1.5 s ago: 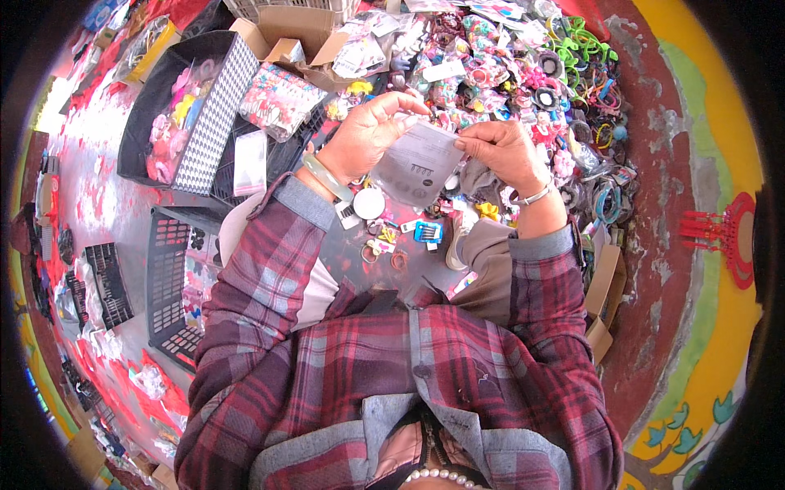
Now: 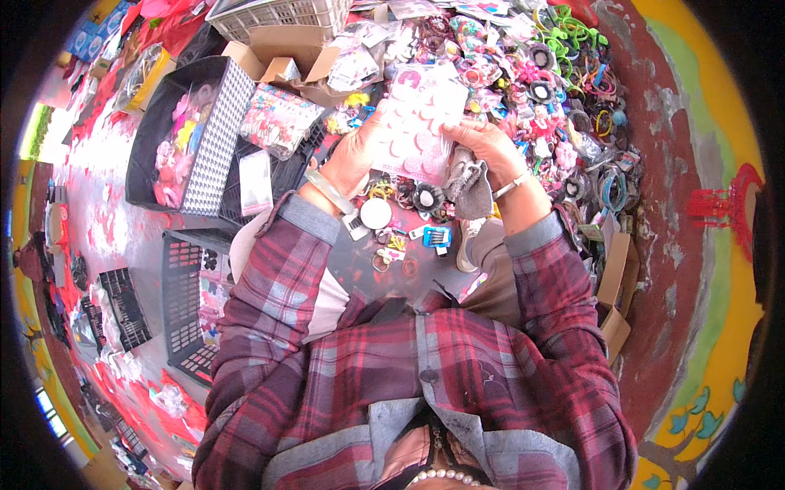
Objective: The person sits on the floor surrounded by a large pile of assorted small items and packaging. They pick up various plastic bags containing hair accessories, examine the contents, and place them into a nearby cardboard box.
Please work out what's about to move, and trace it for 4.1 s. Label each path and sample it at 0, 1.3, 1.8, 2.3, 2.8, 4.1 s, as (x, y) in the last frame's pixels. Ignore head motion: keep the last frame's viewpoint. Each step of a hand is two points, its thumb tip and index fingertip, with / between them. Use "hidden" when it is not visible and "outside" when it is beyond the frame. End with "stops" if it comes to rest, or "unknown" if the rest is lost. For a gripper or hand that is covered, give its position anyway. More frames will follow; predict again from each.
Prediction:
clear packet of pink hair clips: (418, 122) (404, 151) (411, 159) (410, 164) (408, 161) (396, 139)
grey cleaning cloth: (470, 186) (465, 201) (464, 201) stops
left hand: (389, 109)/(419, 107) (383, 119)/(395, 131) (399, 130)/(398, 147) (403, 126)/(411, 130) (395, 123)/(409, 122) (379, 115)/(395, 112)
right hand: (446, 128)/(436, 127) (428, 151)/(425, 158) (431, 144)/(425, 148) (423, 149)/(424, 151) (424, 160)/(430, 163) (424, 158)/(425, 165)

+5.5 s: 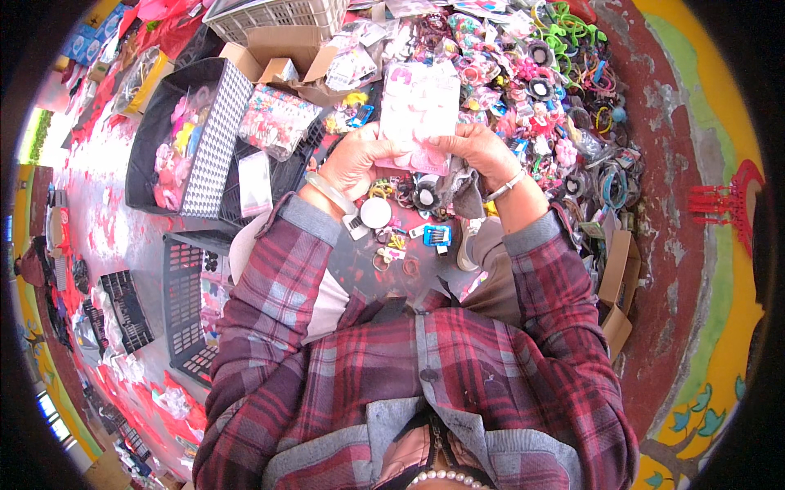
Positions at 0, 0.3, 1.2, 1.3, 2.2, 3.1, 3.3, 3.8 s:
clear packet of pink hair clips: (418, 118) (404, 145) (399, 103) (340, 90) (221, 328) (246, 258) stops
grey cleaning cloth: (464, 194) (461, 200) (472, 182) (469, 176) (450, 230) (447, 247) stops
left hand: (402, 139)/(412, 135) (379, 114)/(395, 111) (386, 120)/(393, 114) (324, 113)/(330, 98) (219, 337)/(220, 334) (226, 258)/(226, 255) (224, 276)/(222, 275) (256, 275)/(245, 257)
right hand: (432, 141)/(427, 142) (423, 166)/(420, 167) (454, 123)/(449, 140) (454, 112)/(440, 130) (422, 189)/(423, 198) (423, 210)/(421, 220) (418, 213)/(417, 220) (436, 218)/(434, 226)

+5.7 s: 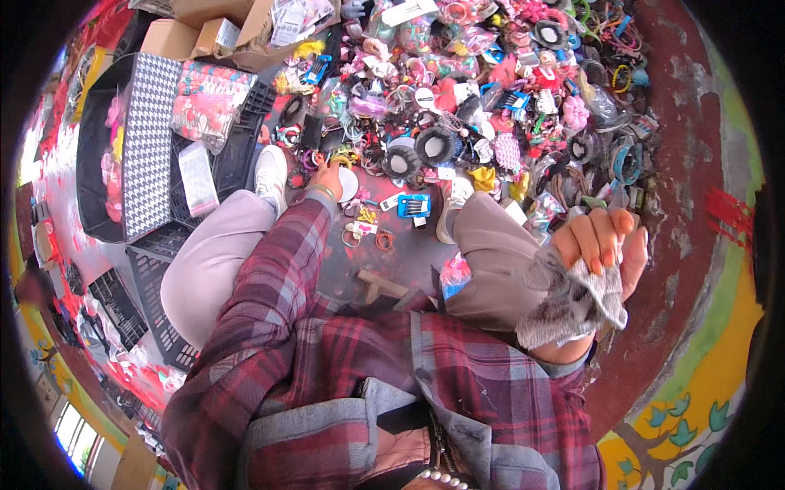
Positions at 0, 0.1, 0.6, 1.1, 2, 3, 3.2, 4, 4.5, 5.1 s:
grey cleaning cloth: (570, 300) (558, 291) (546, 285) (572, 190) (419, 234) (402, 185) (331, 196) (349, 176) (454, 146) (527, 222)
round black hairpiece on white card: (345, 185) (347, 188) (344, 195) (392, 133) (365, 180) (356, 144) (320, 182) (325, 195) (320, 174) (400, 158)
left hand: (334, 179)/(335, 164) (339, 187)/(337, 165) (339, 190)/(346, 177) (360, 161)/(396, 149) (326, 167)/(353, 142) (297, 148)/(352, 129) (267, 146)/(341, 117) (268, 145)/(355, 116) (289, 140)/(335, 117) (406, 185)/(391, 139)
right hand: (649, 229)/(633, 237) (639, 210)/(619, 218) (614, 201)/(594, 202) (618, 189)/(600, 152) (416, 165)/(406, 153) (409, 176)/(413, 166) (339, 231)/(328, 208) (344, 189)/(330, 147) (485, 118)/(483, 88) (548, 212)/(544, 195)

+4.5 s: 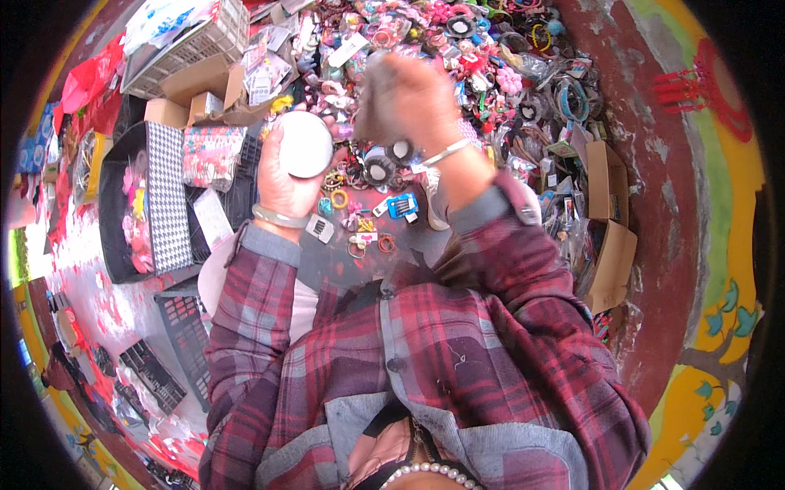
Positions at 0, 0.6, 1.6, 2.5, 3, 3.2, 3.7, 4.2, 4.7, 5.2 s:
grey cleaning cloth: (380, 103) (485, 168) (414, 173) (430, 167) (430, 176) (435, 183) (492, 181) (525, 185) (574, 245) (533, 365)
round black hairpiece on white card: (302, 145) (372, 164) (375, 179) (386, 184) hidden hidden hidden hidden hidden hidden
round black hairpiece on white card: (379, 171) (379, 171) (382, 177) (389, 175) (400, 149) (407, 154) (502, 145) (510, 145) stops
round black hairpiece on white card: (401, 149) (401, 149) (400, 166) (410, 153) (404, 144) (409, 149) hidden hidden hidden hidden
left hand: (278, 127)/(304, 112) (383, 184)/(361, 152) (371, 183)/(375, 172) (379, 183)/(384, 173) (395, 153)/(394, 142) (403, 158)/(402, 142) (397, 169)/(398, 165) (377, 181)/(379, 178) (373, 173)/(375, 171) (389, 194)/(393, 192)
right hand: (391, 78)/(383, 62) (498, 152)/(490, 142) (409, 156)/(415, 153) (424, 155)/(424, 153) (413, 155)/(409, 153) (419, 162)/(417, 160) (508, 158)/(502, 164) (542, 175)/(532, 173) (592, 243)/(590, 237) (545, 365)/(545, 358)

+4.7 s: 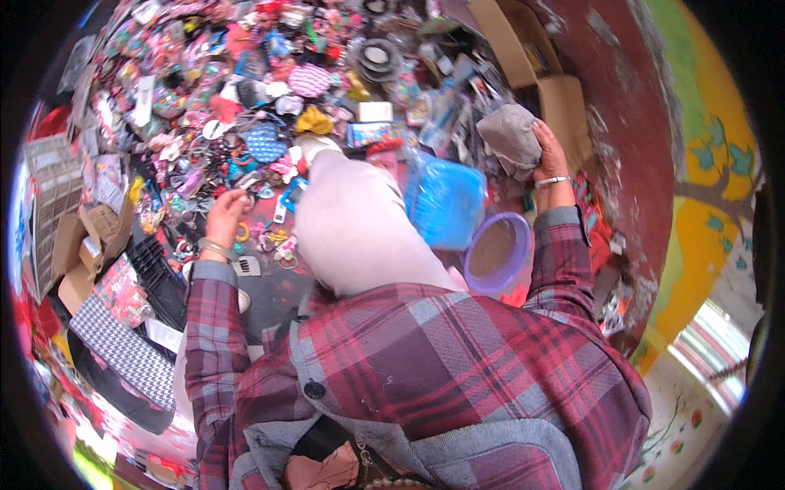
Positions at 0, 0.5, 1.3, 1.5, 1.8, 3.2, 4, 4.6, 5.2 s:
grey cleaning cloth: (510, 138) (525, 264) (471, 233) (479, 239) (484, 245) (463, 248) (505, 253) (510, 249) (515, 254)
left hand: (244, 199)/(246, 193) (268, 217)/(272, 208) (262, 248)/(262, 240) (270, 248)/(268, 239) (261, 243)/(257, 231) (281, 260)/(279, 246) (279, 243)/(274, 232) (275, 247)/(270, 235) (283, 242)/(278, 230)
right hand: (533, 129)/(526, 120) (538, 259)/(535, 250) (459, 250)/(465, 233) (462, 246)/(463, 240) (501, 244)/(497, 241) (470, 240)/(468, 239) (509, 241)/(504, 239) (521, 236)/(512, 239) (520, 249)/(517, 245)

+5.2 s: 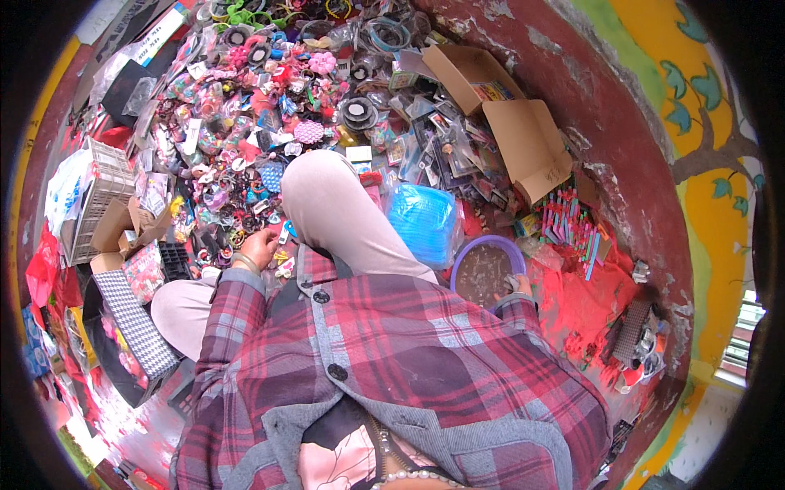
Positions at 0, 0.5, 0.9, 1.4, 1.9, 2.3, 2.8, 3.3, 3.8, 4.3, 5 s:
grey cleaning cloth: (512, 284) (510, 282) (516, 279) hidden hidden hidden hidden hidden (523, 257) (484, 223) hidden
left hand: (276, 242)/(274, 234) (278, 238)/(278, 230) (280, 236)/(278, 230) (279, 239)/(280, 230) (285, 237)/(283, 229) (287, 235)/(285, 228) (285, 236)/(284, 227) (282, 237)/(280, 233) (273, 244)/(274, 236) (267, 247)/(265, 240) (222, 253)/(219, 244)
right hand: (516, 277)/(513, 275) (516, 273)/(514, 272) (517, 266)/(515, 269) (508, 267)/(505, 267) (493, 240)/(489, 241) (480, 220)/(476, 222) (487, 219)/(483, 221) (493, 218)/(490, 219) (518, 241)/(515, 240) (497, 223)/(492, 225) (451, 234)/(450, 228)

